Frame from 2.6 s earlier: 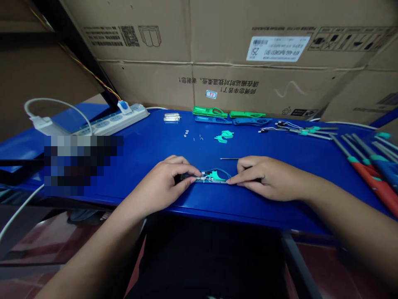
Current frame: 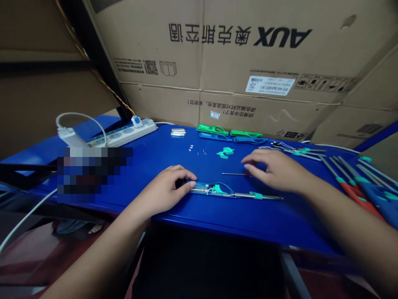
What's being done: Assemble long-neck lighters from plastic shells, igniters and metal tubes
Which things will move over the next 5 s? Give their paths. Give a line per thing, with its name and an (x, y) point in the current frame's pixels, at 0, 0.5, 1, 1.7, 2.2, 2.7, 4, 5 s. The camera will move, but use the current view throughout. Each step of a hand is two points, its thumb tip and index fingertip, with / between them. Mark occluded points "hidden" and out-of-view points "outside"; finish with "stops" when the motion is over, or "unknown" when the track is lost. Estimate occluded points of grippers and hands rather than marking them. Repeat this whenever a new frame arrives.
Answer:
blue long-neck lighter body with metal tube: (223, 191) (221, 192) (221, 192) (221, 192) (212, 193) (213, 192) (212, 192) (216, 185)
blue plastic shell cover: (247, 140) (245, 140) (241, 157) (216, 179) (208, 185) (206, 188) (208, 191) (214, 184)
left hand: (194, 182)/(197, 180) (215, 124)/(214, 127) (232, 164)/(235, 143) (218, 189)/(206, 181) (217, 180)/(200, 179) (211, 177)/(204, 180) (202, 198)/(205, 188) (207, 193)/(212, 182)
right hand: (247, 167)/(242, 165) (254, 144)/(254, 143) (247, 147)/(243, 150) (219, 189)/(215, 175) (218, 196)/(213, 182) (213, 202)/(208, 184) (214, 199)/(208, 186) (220, 192)/(216, 181)

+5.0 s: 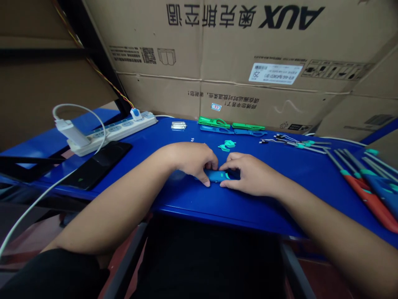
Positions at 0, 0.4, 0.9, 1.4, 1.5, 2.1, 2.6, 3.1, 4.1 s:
blue long-neck lighter body with metal tube: (217, 177) (217, 176) (221, 176) (222, 181) (225, 171) (235, 157) (230, 148) (228, 135) (231, 129)
left hand: (207, 185)/(213, 175) (206, 180)/(211, 173) (215, 178)/(213, 174) (228, 178)/(219, 178) (231, 169)/(216, 171) (233, 157)/(222, 162) (234, 150)/(224, 157) (232, 123)/(228, 134) (232, 129)/(228, 145)
right hand: (222, 184)/(217, 173) (220, 183)/(217, 172) (231, 171)/(230, 168) (241, 181)/(242, 179) (241, 175)/(239, 171) (243, 160)/(239, 157) (240, 155)/(230, 148) (216, 165)/(231, 174) (232, 153)/(230, 132)

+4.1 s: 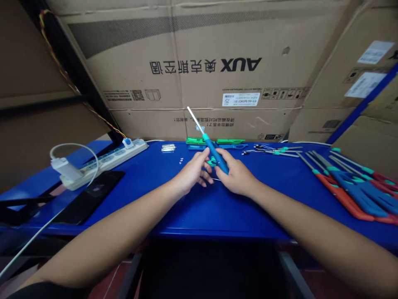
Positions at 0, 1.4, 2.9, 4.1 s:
blue long-neck lighter body with metal tube: (211, 148) (191, 182) (191, 182) (210, 186)
left hand: (212, 148)/(212, 161) (186, 163)/(188, 165) (208, 166)/(210, 168) (214, 196)/(216, 187)
right hand: (216, 168)/(213, 150) (208, 183)/(201, 167) (214, 167)/(209, 165) (221, 187)/(219, 192)

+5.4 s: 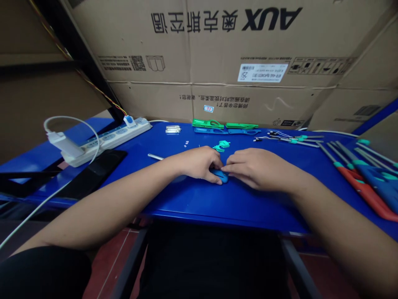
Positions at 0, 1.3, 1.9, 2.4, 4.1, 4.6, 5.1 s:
blue long-neck lighter body with metal tube: (217, 174) (217, 174) (218, 173) (221, 176) hidden (224, 177) (225, 178)
left hand: (221, 184)/(221, 176) (221, 185)/(224, 177) (222, 184)/(230, 172) (224, 186)/(233, 176) unknown
right hand: (232, 174)/(225, 174) (233, 179)/(231, 182) (256, 152)/(252, 151) (260, 147)/(242, 143) (244, 152)/(231, 134) (243, 153)/(229, 136) (229, 149)/(251, 157)

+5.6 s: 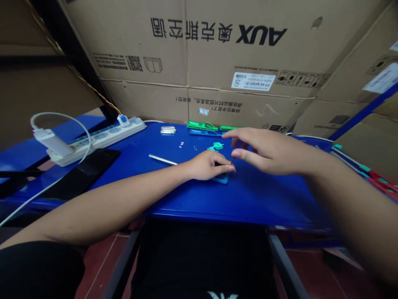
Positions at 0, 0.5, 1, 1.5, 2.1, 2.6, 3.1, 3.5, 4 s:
left hand: (236, 171)/(235, 175) (233, 174)/(234, 177) (232, 177)/(232, 180) (230, 177)/(229, 182) (231, 174)/(232, 179) (230, 175)/(231, 181) (232, 176)/(236, 177) (230, 175)/(231, 180) (230, 177)/(231, 180)
right hand: (234, 151)/(229, 147) (234, 151)/(234, 148) (241, 150)/(237, 148) (240, 151)/(235, 150) (241, 154)/(226, 146) (237, 158)/(236, 158) (227, 151)/(248, 154) (237, 151)/(238, 153) (240, 152)/(235, 157)

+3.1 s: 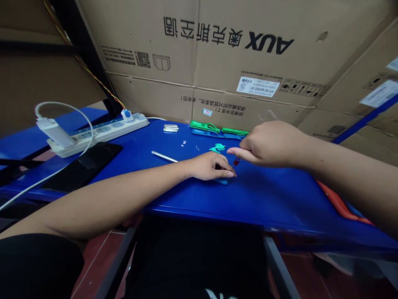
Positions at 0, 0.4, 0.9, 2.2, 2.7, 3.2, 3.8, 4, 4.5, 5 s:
blue long-neck lighter body with metal tube: (220, 181) (219, 181) (219, 181) (217, 178) (200, 171) (211, 152) (218, 135) (217, 138) (301, 154) (323, 183)
small screwdriver with clear red handle: (237, 161) (235, 159) (235, 159) (233, 163) (233, 147) (228, 152) (222, 157) stops
left hand: (233, 177)/(236, 179) (231, 177)/(232, 181) (230, 178)/(231, 181) (221, 194)/(229, 178) (190, 175)/(199, 165) (203, 156)/(210, 146) (214, 147)/(198, 150) (210, 151)/(197, 152) (208, 156)/(201, 156) (208, 155)/(203, 156)
right hand: (230, 153)/(250, 157) (240, 153)/(240, 155) (243, 155)/(237, 159) (239, 162)/(236, 165) (242, 146)/(237, 144) (222, 157)/(218, 149) (219, 149)/(220, 133) (220, 151)/(219, 139) (302, 168)/(306, 156) (328, 188)/(332, 182)

